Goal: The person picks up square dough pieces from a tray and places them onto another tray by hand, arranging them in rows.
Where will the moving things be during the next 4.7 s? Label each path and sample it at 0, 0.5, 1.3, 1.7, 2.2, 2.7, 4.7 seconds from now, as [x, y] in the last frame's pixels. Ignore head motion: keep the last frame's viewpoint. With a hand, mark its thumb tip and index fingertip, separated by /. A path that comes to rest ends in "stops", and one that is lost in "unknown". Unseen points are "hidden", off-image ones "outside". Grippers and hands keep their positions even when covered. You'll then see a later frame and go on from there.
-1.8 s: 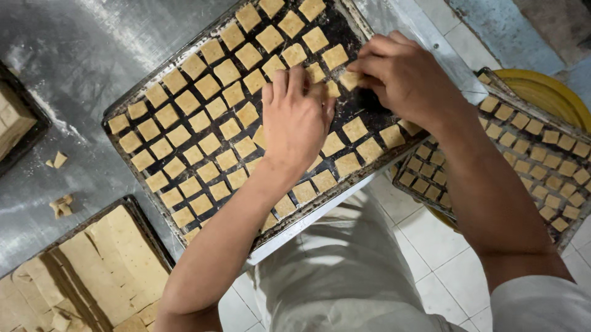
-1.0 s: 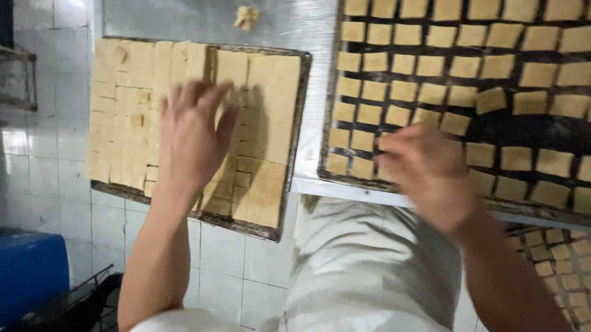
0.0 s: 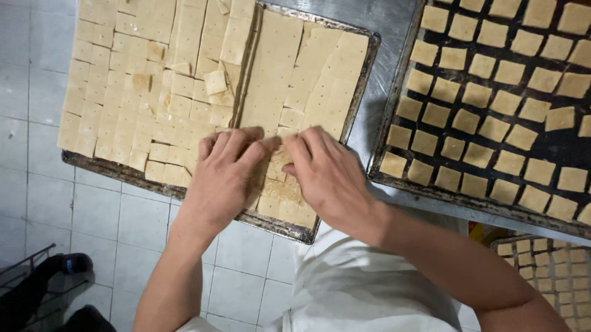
square dough piece: [292, 152] [323, 120] outside outside outside stops
square dough piece: [274, 148] [275, 139] outside outside stops
left hand: [266, 161]/[275, 139] [261, 150]/[269, 132] outside outside outside outside [492, 108]/[532, 63]
right hand: [283, 168]/[289, 144] [335, 124]/[342, 120] outside outside outside outside [452, 201]/[452, 190]

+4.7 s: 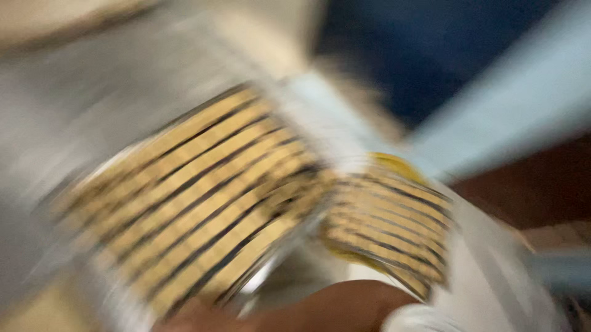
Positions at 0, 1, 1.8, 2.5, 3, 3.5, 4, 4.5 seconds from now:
square dough piece: hidden outside outside [332, 173] [368, 176] [368, 183] stops
square dough piece: hidden outside outside outside [237, 316] [236, 315] [240, 296] [339, 152]
left hand: [117, 302]/[111, 263] outside outside outside [224, 324]/[227, 312] [226, 325]/[230, 309] [243, 295]/[242, 284] [327, 152]/[327, 146]
right hand: outside outside outside [345, 169]/[343, 170] [373, 175]/[371, 170] [368, 175]/[368, 169] [342, 163]/[343, 156] [341, 153]/[340, 145]

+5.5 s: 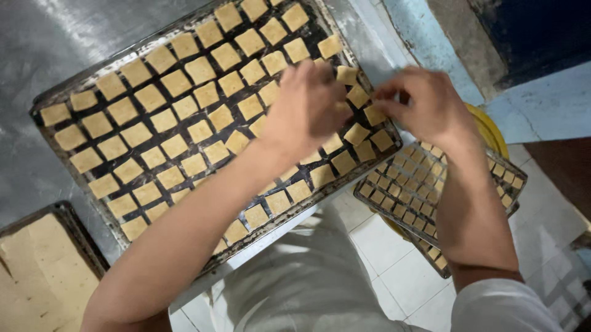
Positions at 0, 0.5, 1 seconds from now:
square dough piece: [375, 113] [347, 100] [337, 114]
square dough piece: [346, 75] [346, 75] [327, 50]
left hand: [344, 111]/[335, 105] [339, 132]/[336, 124] [299, 164]/[300, 147]
right hand: [376, 98]/[378, 90] [355, 105]/[357, 94] [326, 58]/[323, 40]

